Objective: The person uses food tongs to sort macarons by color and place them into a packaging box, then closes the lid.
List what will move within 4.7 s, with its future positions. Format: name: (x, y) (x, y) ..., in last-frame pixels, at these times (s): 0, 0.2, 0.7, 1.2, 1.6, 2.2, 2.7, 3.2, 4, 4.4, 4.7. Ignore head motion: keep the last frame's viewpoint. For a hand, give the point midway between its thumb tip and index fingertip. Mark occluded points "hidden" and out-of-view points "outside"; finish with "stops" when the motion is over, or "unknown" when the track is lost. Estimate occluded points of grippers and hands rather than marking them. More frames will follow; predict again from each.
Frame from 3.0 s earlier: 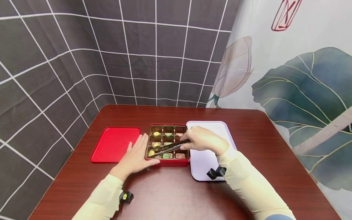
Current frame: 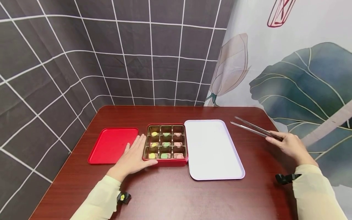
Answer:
metal food tongs: (260, 131) (258, 132) (256, 134) (256, 134) stops
right hand: (272, 136) (270, 137) (267, 138) (266, 138) (265, 139) (264, 139) (263, 139) (263, 139) (256, 130) (230, 126) (197, 130)

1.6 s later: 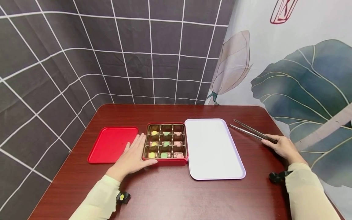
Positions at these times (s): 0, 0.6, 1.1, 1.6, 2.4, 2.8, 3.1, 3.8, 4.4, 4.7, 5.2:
right hand: (267, 139) (265, 139) (265, 138) (265, 138) (257, 129) (231, 125) (197, 130) (121, 151) (122, 148) (125, 147) (127, 147)

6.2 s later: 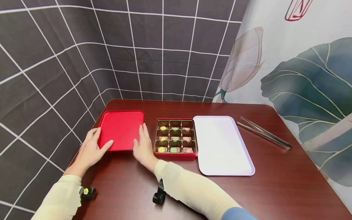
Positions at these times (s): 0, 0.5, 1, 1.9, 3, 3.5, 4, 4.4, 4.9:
red square box lid: (120, 130) (133, 121) (153, 119) (181, 115) (186, 114) (187, 116) (183, 122) (179, 130) (176, 134)
left hand: (107, 135) (117, 128) (137, 128) (166, 125) (166, 118) (167, 121) (162, 112) (160, 114) (161, 121)
right hand: (139, 132) (154, 123) (174, 121) (203, 115) (207, 116) (210, 113) (206, 111) (199, 119) (196, 126)

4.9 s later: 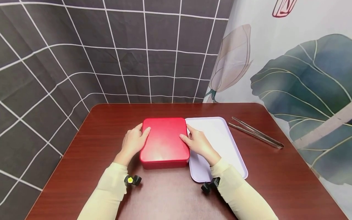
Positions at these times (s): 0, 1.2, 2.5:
right hand: (185, 130) (182, 131) (178, 123)

